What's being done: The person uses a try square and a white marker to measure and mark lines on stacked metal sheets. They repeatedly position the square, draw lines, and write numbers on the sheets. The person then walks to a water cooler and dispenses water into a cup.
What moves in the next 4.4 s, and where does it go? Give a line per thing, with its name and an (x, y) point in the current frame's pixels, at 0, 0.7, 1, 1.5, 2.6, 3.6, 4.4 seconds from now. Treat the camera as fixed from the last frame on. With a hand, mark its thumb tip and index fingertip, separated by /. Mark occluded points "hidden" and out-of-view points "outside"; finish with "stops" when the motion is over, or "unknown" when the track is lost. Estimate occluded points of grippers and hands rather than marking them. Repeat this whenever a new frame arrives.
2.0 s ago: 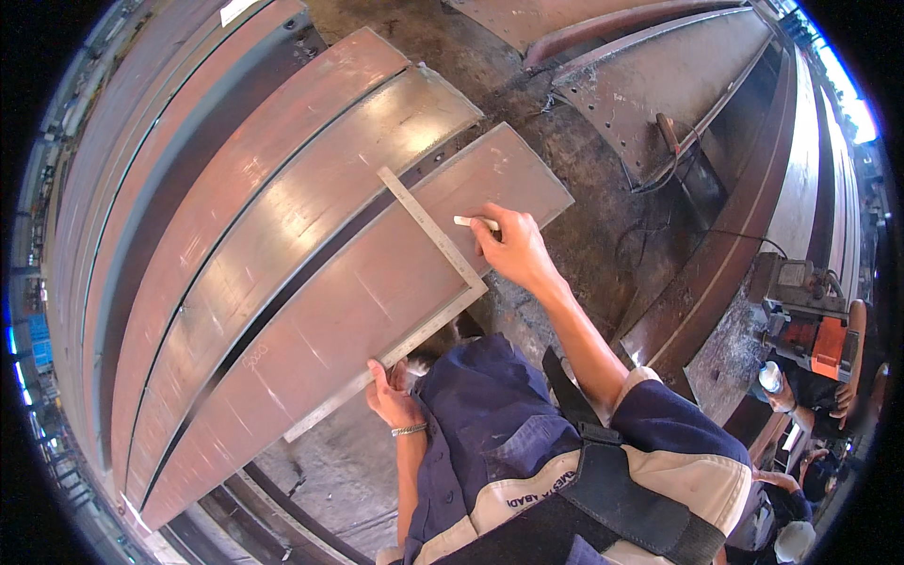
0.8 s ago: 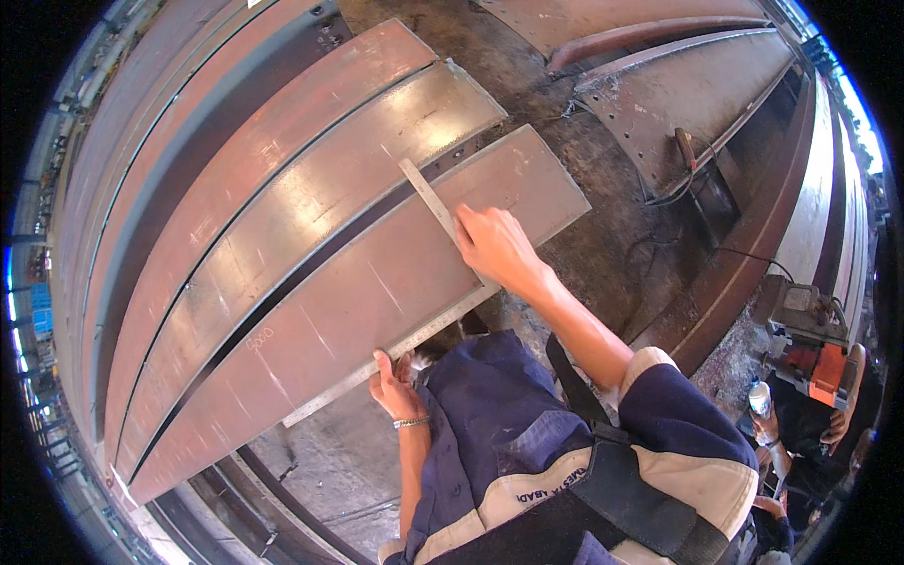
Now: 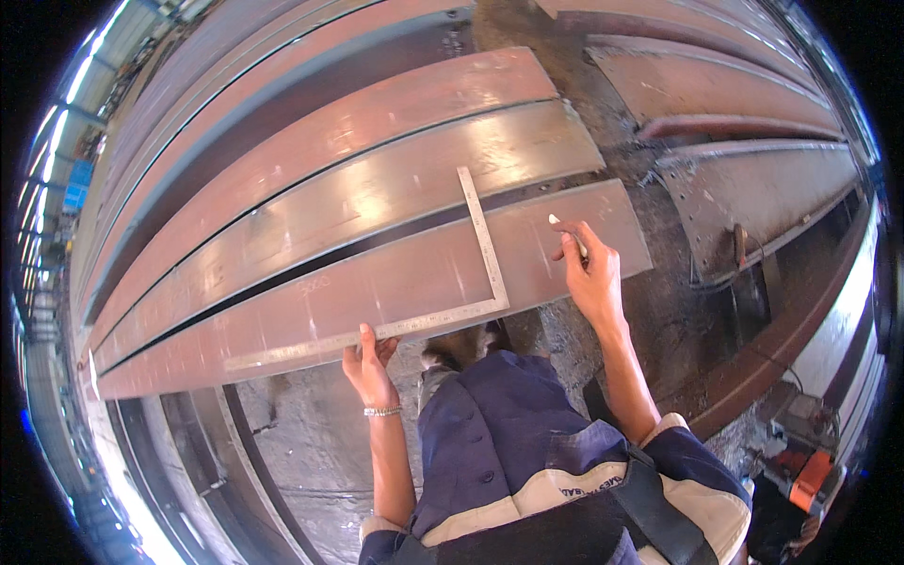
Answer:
metal L-shaped try square: (435, 319) (329, 282) (322, 284) (317, 271) (309, 263) (316, 268) (317, 269)
white chalk marker stick: (566, 233) (389, 241) (350, 256) (353, 243) stops
left hand: (362, 326)/(366, 324) (279, 282)/(283, 285) (286, 285)/(285, 288) (280, 284)/(288, 293) (290, 277)/(279, 269) (281, 290)/(283, 279) (278, 299)/(281, 281)
right hand: (567, 239)/(559, 231) (389, 264)/(390, 252) (356, 282)/(352, 269) (353, 263)/(352, 255) stops

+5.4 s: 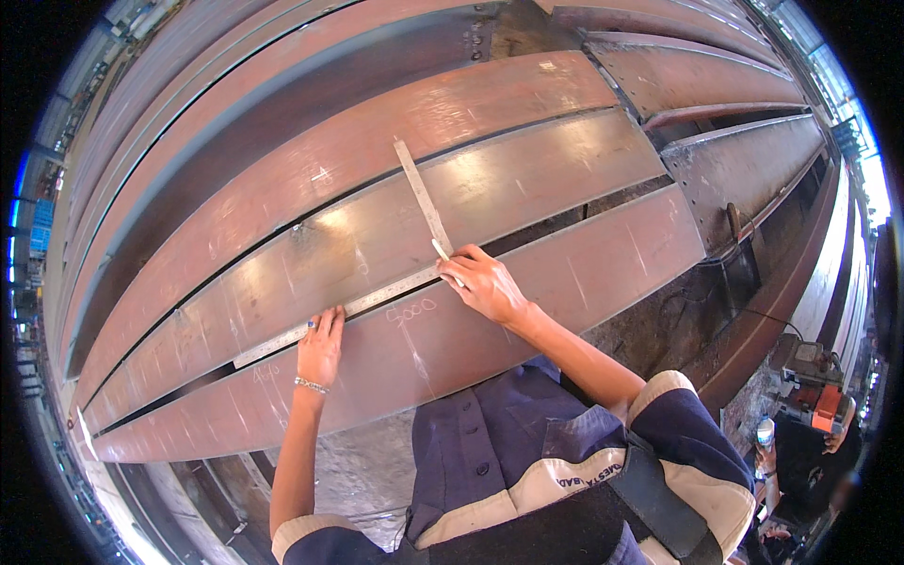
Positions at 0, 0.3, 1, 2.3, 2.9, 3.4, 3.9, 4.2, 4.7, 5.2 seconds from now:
metal L-shaped try square: (394, 290) (394, 290) (395, 289) (395, 288) (400, 286) (442, 267) (468, 255) (464, 257) (466, 257) (455, 264)
white chalk marker stick: (445, 257) (446, 257) (450, 201) (445, 206) (463, 217) (511, 203) (535, 203) (527, 206) (529, 206) (528, 179)
left hand: (331, 338)/(339, 307) (331, 336)/(340, 308) (329, 339)/(339, 307) (331, 339)/(341, 306) (336, 335)/(345, 303) (379, 311)/(388, 284) (397, 304)/(407, 273) (389, 303)/(401, 277) (388, 312)/(399, 278) (390, 314)/(405, 277)
right hand: (451, 279)/(444, 268) (451, 279)/(444, 267) (456, 215)/(456, 201) (456, 232)/(453, 220) (450, 254)/(458, 220) (499, 233)/(509, 207) (522, 223)/(532, 204) (517, 227)/(525, 208) (518, 225)/(526, 206) (530, 198)/(531, 186)

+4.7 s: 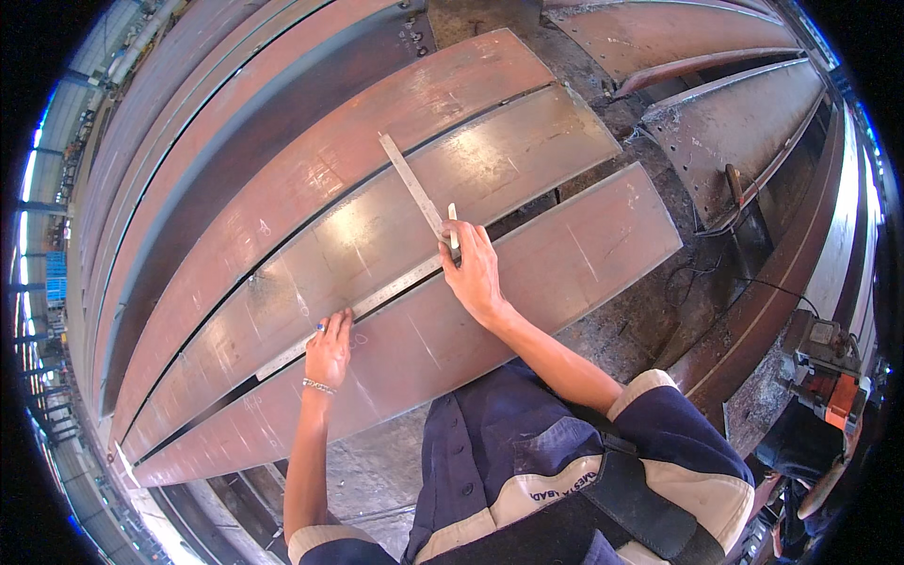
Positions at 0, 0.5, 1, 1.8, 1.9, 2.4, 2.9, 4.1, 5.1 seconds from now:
metal L-shaped try square: (400, 284) (398, 287) (400, 286) (404, 282) (405, 280) (428, 267) (465, 241) (468, 242) (462, 246)
white chalk marker stick: (453, 223) (443, 197) (424, 182) (465, 192) (469, 197) (495, 189) (541, 174) (542, 174) (497, 140)
left hand: (342, 341)/(346, 309) (343, 343)/(350, 309) (348, 348)/(351, 308) (346, 341)/(350, 308) (347, 341)/(352, 306) (369, 322)/(373, 291) (401, 298)/(406, 270) (398, 299)/(407, 272) (404, 303)/(407, 271)
right hand: (446, 244)/(449, 225) (448, 217)/(448, 203) (427, 195)/(425, 180) (462, 212)/(466, 195) (459, 227)/(465, 203) (486, 226)/(491, 195) (523, 201)/(533, 178) (527, 202)/(533, 176) (494, 155)/(496, 145)

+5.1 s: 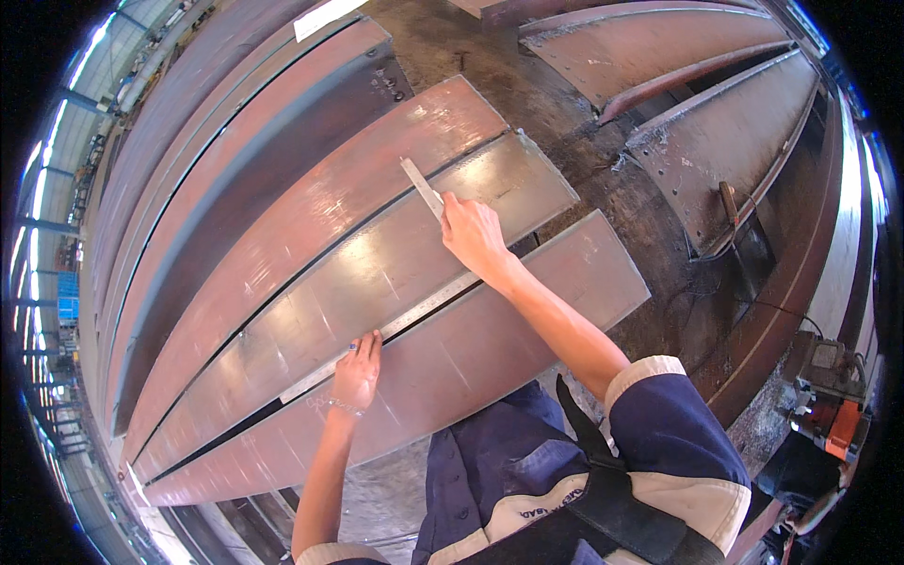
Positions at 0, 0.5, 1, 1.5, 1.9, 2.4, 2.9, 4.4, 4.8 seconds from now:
metal L-shaped try square: (424, 307) (424, 307) (420, 305) (353, 304) (326, 320) (321, 318) (337, 307) hidden hidden
white chalk marker stick: (448, 202) (487, 218) (534, 240) (505, 258) (389, 272) (369, 259) (369, 274) hidden hidden
left hand: (373, 360)/(374, 331) (373, 362)/(375, 330) (366, 351)/(364, 335) (304, 348)/(300, 332) (288, 360)/(282, 348) (290, 353)/(280, 335) (290, 340)/(280, 334) (585, 492)/(585, 488) (630, 530)/(630, 526)
right hand: (448, 216)/(450, 205) (474, 251)/(478, 249) (545, 242)/(539, 231) (521, 268)/(515, 253) (400, 277)/(402, 262) (382, 280)/(380, 261) (499, 380)/(509, 374) (474, 543)/(470, 540) outside

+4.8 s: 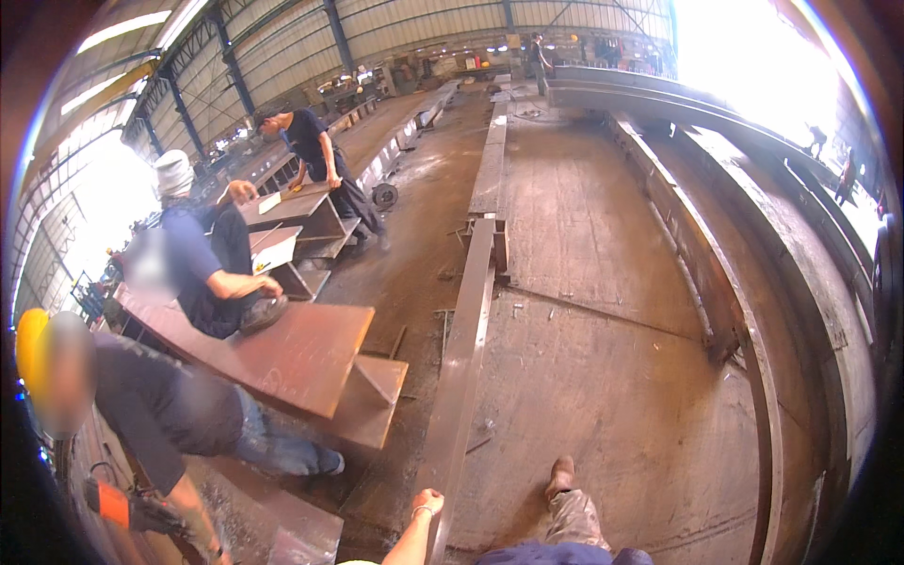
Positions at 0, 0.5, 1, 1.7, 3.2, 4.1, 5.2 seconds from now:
left hand: (441, 496)/(439, 498) (483, 463)/(482, 467) (486, 394)/(488, 399) (464, 280)/(463, 286) (414, 208)/(416, 212) (388, 186)/(389, 192) (355, 171)/(355, 174)
right hand: (599, 527)/(601, 528) (653, 426)/(657, 431) (605, 319)/(605, 322) (578, 259)/(580, 264) (468, 164)/(474, 166) (418, 148)/(421, 149) (394, 144)/(395, 146)

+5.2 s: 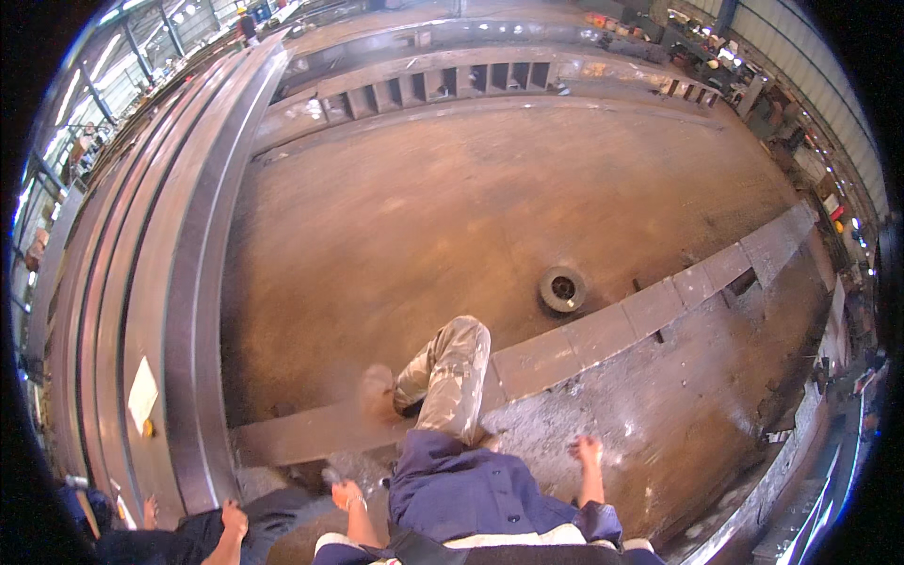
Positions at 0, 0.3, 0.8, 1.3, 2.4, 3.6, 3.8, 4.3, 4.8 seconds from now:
left hand: (345, 481)/(341, 483) (385, 438)/(379, 444) (370, 195)/(371, 199) (404, 233)/(403, 238) (464, 99)/(461, 103) (525, 59)/(524, 62) (535, 50)/(534, 53) (532, 46)/(531, 47) (558, 60)/(558, 61)
right hand: (580, 436)/(575, 438) (532, 463)/(537, 463) (571, 353)/(571, 360) (533, 278)/(535, 288) (542, 152)/(544, 157) (588, 82)/(589, 86) (593, 84)/(593, 87) (612, 55)/(611, 57) (598, 62)/(599, 67)

